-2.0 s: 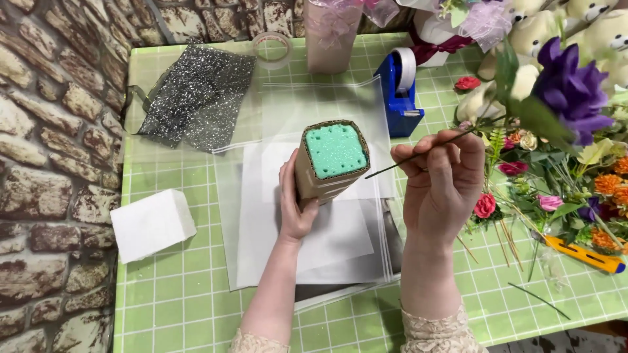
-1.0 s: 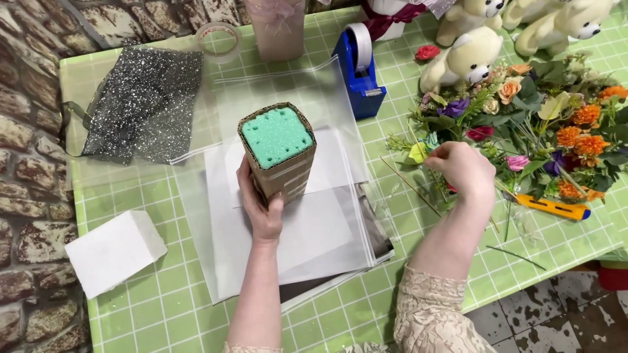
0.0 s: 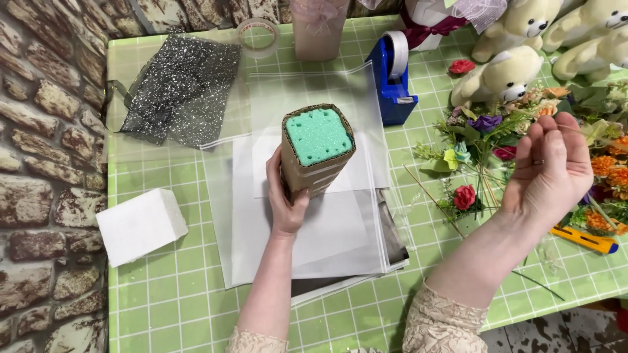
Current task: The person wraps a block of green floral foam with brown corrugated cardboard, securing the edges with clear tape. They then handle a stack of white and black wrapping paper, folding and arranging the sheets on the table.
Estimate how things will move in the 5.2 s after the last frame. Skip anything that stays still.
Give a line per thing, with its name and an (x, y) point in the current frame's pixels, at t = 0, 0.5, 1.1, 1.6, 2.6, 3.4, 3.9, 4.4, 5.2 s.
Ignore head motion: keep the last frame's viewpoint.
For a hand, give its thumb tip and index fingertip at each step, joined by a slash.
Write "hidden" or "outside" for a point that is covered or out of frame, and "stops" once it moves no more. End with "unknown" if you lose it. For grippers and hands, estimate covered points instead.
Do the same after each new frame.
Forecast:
cardboard-wrapped floral foam block: (316, 152) (330, 157) (268, 152) (238, 150) (180, 248) (197, 242) (197, 225) (187, 217) (187, 217)
wooden skewer: (543, 157) (479, 152) (485, 165) stops
white foam block: (141, 227) (141, 227) (141, 227) (141, 227) (141, 227) (141, 227) (132, 223) (123, 217) (123, 217)
stack of translucent white wrapping sheets: (316, 218) (316, 218) (316, 218) (316, 218) (294, 188) (335, 144) (302, 181) (296, 138) (314, 172)
black wrapping paper: (316, 286) (316, 286) (316, 286) (316, 286) (316, 286) (316, 286) (316, 286) (324, 188) (322, 278)
folded white wrapping sheet: hidden hidden hidden hidden (269, 329) (269, 329) (269, 329) (269, 329) (243, 253)
left hand: (306, 191)/(283, 148) (323, 191)/(292, 149) (270, 183)/(253, 160) (232, 168)/(230, 157) (174, 254)/(169, 245) (185, 248)/(189, 242) (187, 231)/(180, 239) (262, 283)/(261, 269) (275, 250)/(250, 237)
right hand: (551, 128)/(564, 115) (455, 154)/(464, 153) (520, 145)/(548, 121) (345, 201)/(348, 179) (327, 259)/(323, 219) (384, 161)/(384, 161) (333, 292)/(315, 232) (368, 197)/(366, 196) (359, 289)/(342, 221)

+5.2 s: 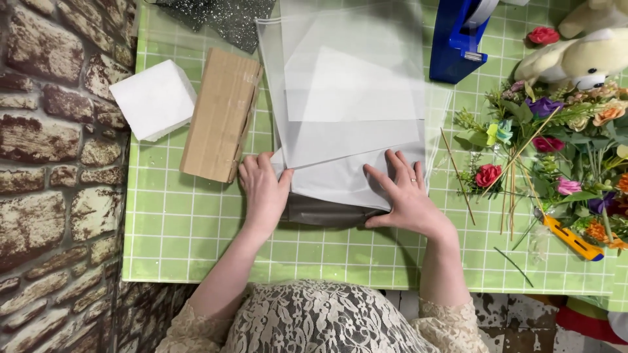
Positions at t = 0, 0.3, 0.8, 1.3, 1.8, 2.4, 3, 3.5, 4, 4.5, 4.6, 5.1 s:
stack of translucent white wrapping sheets: (353, 108) (358, 110) (367, 107) (363, 31) stops
black wrapping paper: (332, 211) (369, 218) stops
folded white wrapping sheet: (279, 167) (280, 186) (286, 154) (227, 124) (365, 132) (363, 136) (359, 135) (361, 143) (361, 144) (362, 153) (366, 151) (355, 159)
left hand: (290, 175)/(270, 156) (288, 167)/(273, 153) (280, 161)/(277, 154) (129, 226)/(39, 216) (301, 151)/(286, 138) (304, 158)/(291, 128) (316, 156)/(316, 139) (321, 153)/(314, 140) (327, 149)/(325, 144) (301, 132)/(293, 129) (303, 130)/(294, 125) (328, 142)/(332, 114)
right hand: (361, 230)/(364, 165) (366, 218)/(371, 168) (342, 182)/(363, 134) (341, 182)/(348, 143) (461, 148)/(419, 134) (416, 156)/(426, 143) (411, 159)/(412, 166) (416, 158)/(421, 152) (413, 160)/(420, 141) (406, 167)/(417, 143) (408, 157)/(418, 139) (386, 175)/(376, 142)

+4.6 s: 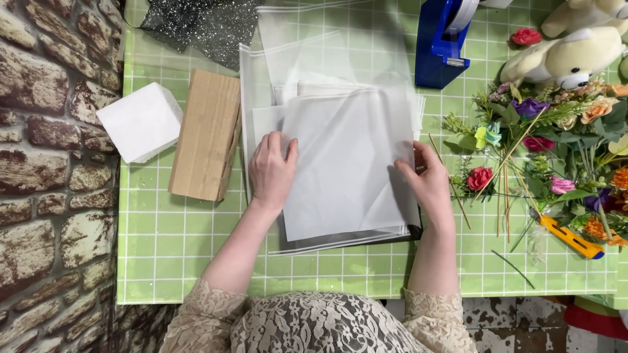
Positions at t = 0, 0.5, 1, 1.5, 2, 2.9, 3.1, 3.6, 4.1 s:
folded white wrapping sheet: (347, 165) (338, 173) (335, 175) (337, 175) (499, 147) (362, 210) (354, 199) (339, 174) (342, 172)
left hand: (291, 143)/(282, 139) (317, 153)/(319, 126) (311, 151)/(315, 120) (294, 139)/(292, 119) (243, 143)/(242, 129) (314, 148)/(327, 121) (301, 130)/(314, 103) (303, 128)/(260, 79) (360, 156)/(362, 125)
right hand: (398, 164)/(407, 145) (377, 183)/(364, 150) (348, 178)/(351, 134) (382, 161)/(410, 125) (504, 171)/(555, 147) (439, 150)/(379, 152) (444, 168)/(378, 168) (391, 170)/(402, 137) (384, 174)/(382, 139)

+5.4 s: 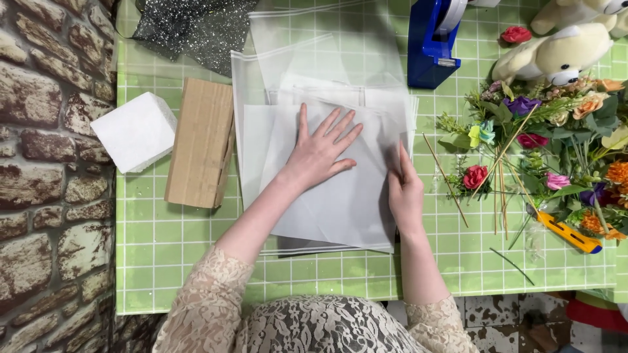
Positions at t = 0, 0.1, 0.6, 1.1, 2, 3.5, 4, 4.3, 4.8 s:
folded white wrapping sheet: (339, 175) (344, 167) (340, 153) (343, 154) (341, 155) (336, 170) stops
left hand: (357, 163)/(362, 126) (336, 145)/(336, 120) (277, 164)/(247, 153) (316, 153)/(310, 158) (314, 158)/(333, 156) (331, 183)/(319, 145) (331, 183)/(320, 145) (331, 183)/(320, 145) (326, 183)/(325, 150)
right hand: (393, 173)/(402, 143) (401, 174)/(414, 146) (402, 176)/(422, 144) (388, 177)/(385, 145) (372, 174)/(365, 149) (344, 179)/(346, 146) (340, 181)/(337, 150) (340, 181)/(336, 152) (349, 182)/(342, 150)

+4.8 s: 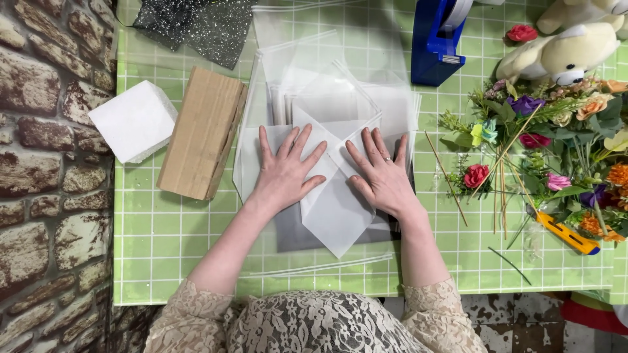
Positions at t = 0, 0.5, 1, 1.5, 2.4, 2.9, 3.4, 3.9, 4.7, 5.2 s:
left hand: (327, 178)/(326, 144) (333, 186)/(323, 144) (314, 159)/(310, 132) (322, 178)/(305, 126) (345, 208)/(344, 156) (345, 208)/(343, 159) (345, 207)/(343, 161) (345, 210)/(335, 168) (346, 208)/(338, 164) (344, 210)/(349, 165)
right hand: (349, 176)/(343, 144) (340, 181)/(333, 152) (338, 180)/(332, 152) (338, 181)/(335, 149) (342, 176)/(337, 145) (355, 174)/(359, 131) (355, 178)/(375, 118) (327, 145)/(315, 129) (354, 147)/(341, 132) (363, 165)/(370, 129)

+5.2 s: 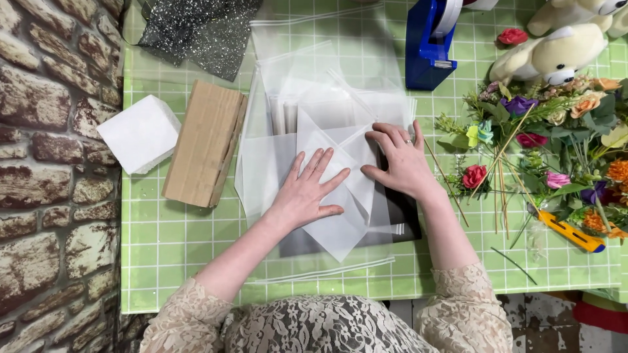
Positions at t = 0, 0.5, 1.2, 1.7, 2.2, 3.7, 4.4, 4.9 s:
piece of clear tape: hidden hidden hidden (451, 56) (437, 81) (344, 139) (347, 132) (347, 131)
left hand: (345, 214)/(348, 170) (346, 214)/(349, 170) (345, 211)/(349, 169) (345, 210)/(350, 169) (345, 214)/(349, 170) (331, 177)/(329, 149) (349, 194)/(344, 155) (349, 199)/(347, 160)
right hand: (362, 169)/(368, 134) (370, 207)/(368, 148) (448, 51)/(446, 51) (450, 50)/(451, 59) (438, 86)/(437, 90) (354, 143)/(352, 137) (353, 142)/(349, 135) (354, 138)/(351, 131)

